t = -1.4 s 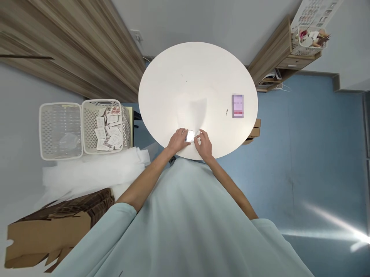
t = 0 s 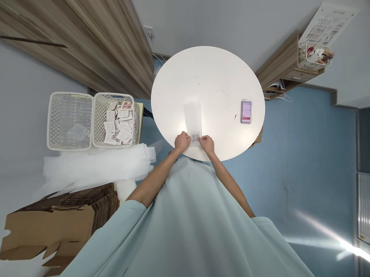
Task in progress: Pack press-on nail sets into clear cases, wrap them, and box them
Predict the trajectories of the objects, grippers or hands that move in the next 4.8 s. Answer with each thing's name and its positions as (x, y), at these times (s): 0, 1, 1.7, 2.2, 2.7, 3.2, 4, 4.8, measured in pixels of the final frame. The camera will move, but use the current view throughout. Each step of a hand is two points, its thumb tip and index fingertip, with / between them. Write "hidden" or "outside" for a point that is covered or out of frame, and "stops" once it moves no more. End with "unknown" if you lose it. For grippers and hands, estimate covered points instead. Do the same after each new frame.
left hand: (189, 137)/(188, 136) (195, 142)/(197, 137) (190, 132)/(183, 123) (193, 139)/(197, 128) (190, 142)/(190, 136) (190, 136)/(195, 128) (190, 132)/(187, 131) (194, 131)/(193, 134)
right hand: (199, 137)/(201, 139) (201, 141)/(199, 137) (200, 133)/(201, 130) (198, 137)/(195, 130) (198, 139)/(197, 133) (196, 134)/(195, 133) (198, 131)/(199, 132) (196, 130)/(192, 122)

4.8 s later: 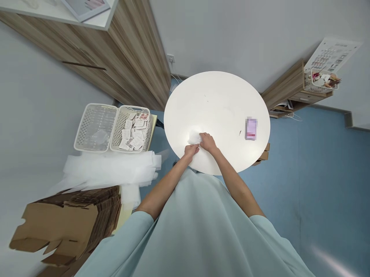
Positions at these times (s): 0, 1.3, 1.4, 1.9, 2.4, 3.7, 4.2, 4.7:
white foam wrap: (195, 138) (179, 140) (179, 138) (177, 140) stops
thin white foam sheet: hidden hidden (191, 141) (196, 143) (183, 142) hidden hidden hidden
brown cardboard mailer box: (55, 229) (55, 229) (55, 229) (55, 229) (55, 229) (67, 225) (63, 228) (22, 249)
left hand: (199, 144)/(198, 145) (178, 143)/(177, 137) (184, 144)/(184, 139) (194, 153)/(195, 149) (185, 152)/(186, 151) (95, 224)/(93, 219) (88, 223)/(97, 216) (14, 267)/(22, 248)
right hand: (202, 142)/(199, 135) (191, 139)/(193, 136) (197, 139)/(199, 135) (204, 147)/(204, 149) (196, 144)/(195, 145) (83, 191)/(83, 187) (79, 219)/(81, 220) (86, 224)/(87, 227)

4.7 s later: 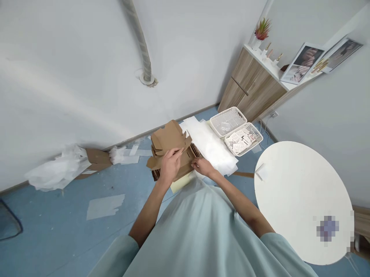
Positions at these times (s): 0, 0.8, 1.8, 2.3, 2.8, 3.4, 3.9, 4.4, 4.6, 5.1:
brown cardboard mailer box: (170, 145) (289, 165) (294, 203) (299, 202) (305, 204) (306, 206) (310, 207) (315, 211) (314, 210) (322, 214)
left hand: (180, 154)/(186, 149) (271, 180)/(294, 185) (278, 216)/(285, 213) (271, 201)/(272, 200) (274, 199)/(275, 200) (274, 193)/(278, 190) (275, 188)/(276, 182) (282, 197)/(280, 193) (277, 193)/(278, 192) (277, 192)/(277, 194)
right hand: (193, 164)/(192, 166) (309, 186)/(301, 189) (302, 227)/(301, 225) (298, 202)/(309, 201) (283, 211)/(299, 201) (282, 214)/(297, 202) (285, 212)/(297, 202) (283, 212)/(297, 202) (283, 213)/(297, 202) (303, 220)/(306, 217)

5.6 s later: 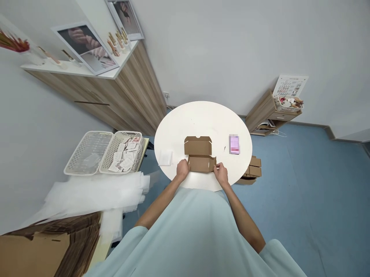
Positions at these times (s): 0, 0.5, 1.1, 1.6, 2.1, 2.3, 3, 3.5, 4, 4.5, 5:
white foam wrap: (165, 158) (165, 158) (165, 158) (166, 157) (169, 157) (172, 160) (200, 167) stops
left hand: (187, 166)/(188, 166) (189, 166)/(190, 166) (189, 167)/(191, 167) (174, 161)/(166, 158) (170, 160)/(162, 156) (169, 162)/(167, 158) (196, 165)/(196, 159) (197, 167)/(196, 160) (193, 166)/(196, 162) (192, 164)/(195, 159) (196, 148)/(190, 137)
right hand: (215, 166)/(215, 168) (208, 166)/(209, 168) (213, 168)/(211, 169) (215, 167)/(216, 173) (216, 168)/(218, 174) (217, 165)/(218, 172) (203, 169)/(203, 159) (207, 164)/(209, 162) (205, 169)/(204, 164) (208, 164)/(208, 166) (214, 152)/(216, 148)

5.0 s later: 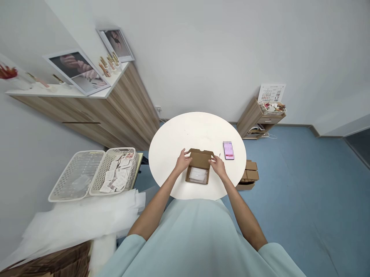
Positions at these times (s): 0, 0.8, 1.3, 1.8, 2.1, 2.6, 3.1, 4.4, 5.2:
brown cardboard mailer box: (199, 166) (200, 166) (201, 168) (202, 172) (202, 173) (202, 172) (201, 173) (204, 177) (205, 177)
left hand: (191, 158)/(185, 147) (192, 172)/(191, 161) (190, 177)/(190, 166) (191, 182)/(194, 175) (192, 185)/(195, 180) (190, 182)/(191, 176) (190, 178)/(191, 175) stops
right hand: (210, 160)/(211, 155) (212, 170)/(211, 165) (213, 178)/(213, 170) (212, 183)/(211, 180) (212, 183)/(210, 180) (213, 183)/(211, 179) (212, 180)/(209, 176) (214, 176)/(213, 173) (215, 175)/(213, 173)

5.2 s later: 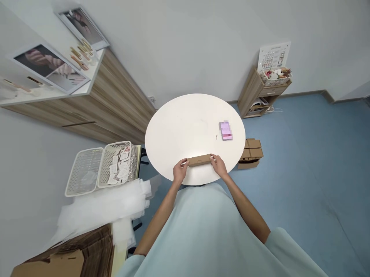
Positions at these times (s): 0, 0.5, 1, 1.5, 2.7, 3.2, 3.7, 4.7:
brown cardboard mailer box: (199, 160) (202, 175) (230, 196) (253, 193) (269, 145) (258, 148) stops
left hand: (188, 161)/(188, 160) (194, 181)/(193, 178) (219, 203)/(218, 196) (242, 197)/(241, 191) (263, 151)/(261, 148) (254, 153)/(253, 150) unknown
right hand: (211, 157)/(209, 155) (215, 177)/(213, 174) (244, 207)/(242, 200) (269, 203)/(266, 201) (280, 147)/(278, 150) (267, 150)/(265, 151) (263, 151)/(263, 152) (289, 148)/(288, 150)

